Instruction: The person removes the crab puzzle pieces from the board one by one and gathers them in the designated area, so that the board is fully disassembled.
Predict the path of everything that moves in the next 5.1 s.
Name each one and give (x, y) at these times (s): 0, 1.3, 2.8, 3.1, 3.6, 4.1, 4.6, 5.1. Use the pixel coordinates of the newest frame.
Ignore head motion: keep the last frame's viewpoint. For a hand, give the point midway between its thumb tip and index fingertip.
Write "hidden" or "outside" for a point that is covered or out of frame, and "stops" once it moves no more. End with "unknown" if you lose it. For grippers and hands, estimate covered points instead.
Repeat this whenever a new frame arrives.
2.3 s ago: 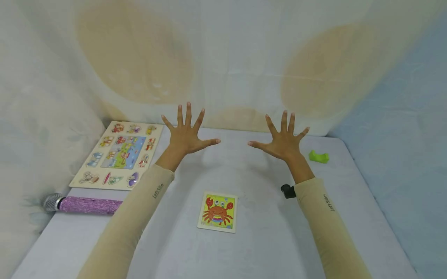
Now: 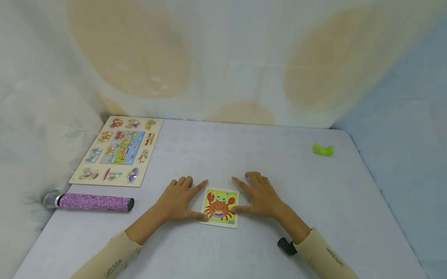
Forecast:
puzzle piece with crab's left claw: (211, 196) (211, 196) (211, 196) (211, 196) (212, 195) (211, 195) (194, 233) (194, 233)

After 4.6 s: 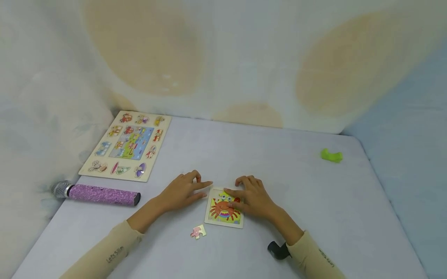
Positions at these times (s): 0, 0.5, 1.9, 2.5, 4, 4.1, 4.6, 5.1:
puzzle piece with crab's left claw: (198, 231) (198, 231) (196, 234) (198, 238) (197, 238) (197, 238) (196, 239) (209, 227)
right hand: (227, 198) (211, 217) (198, 233) (198, 238) (199, 239) (200, 238) (200, 238) (215, 224)

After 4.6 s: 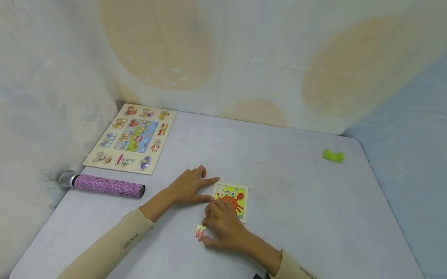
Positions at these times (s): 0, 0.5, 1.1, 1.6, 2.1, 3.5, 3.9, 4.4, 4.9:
puzzle piece with crab's left claw: (200, 232) (214, 220) (267, 173) (270, 160) stops
left hand: (217, 190) (217, 190) (217, 190) (218, 190) (218, 189) (221, 198) stops
right hand: (204, 231) (219, 218) (271, 174) (274, 160) (270, 163) (231, 195) (227, 194) (227, 192) (234, 189)

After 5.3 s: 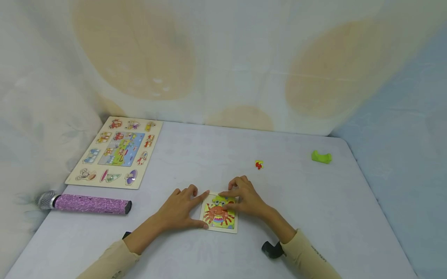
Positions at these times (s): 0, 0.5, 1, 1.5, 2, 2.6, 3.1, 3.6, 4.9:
left hand: (210, 209) (213, 204) (218, 199) (219, 197) (221, 197) (221, 198) (221, 199) (217, 199) (207, 208)
right hand: (222, 201) (229, 200) (233, 202) (233, 201) (234, 202) (233, 203) (233, 203) (233, 202) (221, 201)

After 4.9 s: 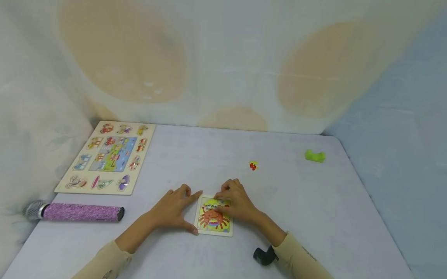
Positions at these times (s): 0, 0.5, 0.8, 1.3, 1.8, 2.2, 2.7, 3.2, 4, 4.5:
puzzle piece with crab's eyes: (214, 203) (249, 184) (261, 175) (267, 167) stops
right hand: (216, 204) (253, 185) (265, 176) (270, 168) (267, 168) (246, 186) (230, 206) (229, 208) (228, 202) (227, 207)

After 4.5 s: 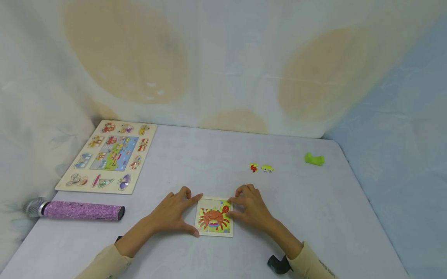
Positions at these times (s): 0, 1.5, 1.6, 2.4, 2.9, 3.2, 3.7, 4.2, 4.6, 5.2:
puzzle piece with crab's right claw: (226, 208) (230, 208) (229, 208) (229, 203) (232, 201) (246, 195) (279, 182) (284, 172) stops
right hand: (227, 208) (232, 208) (232, 208) (230, 202) (233, 200) (248, 195) (282, 182) (287, 172) (276, 172) (217, 211)

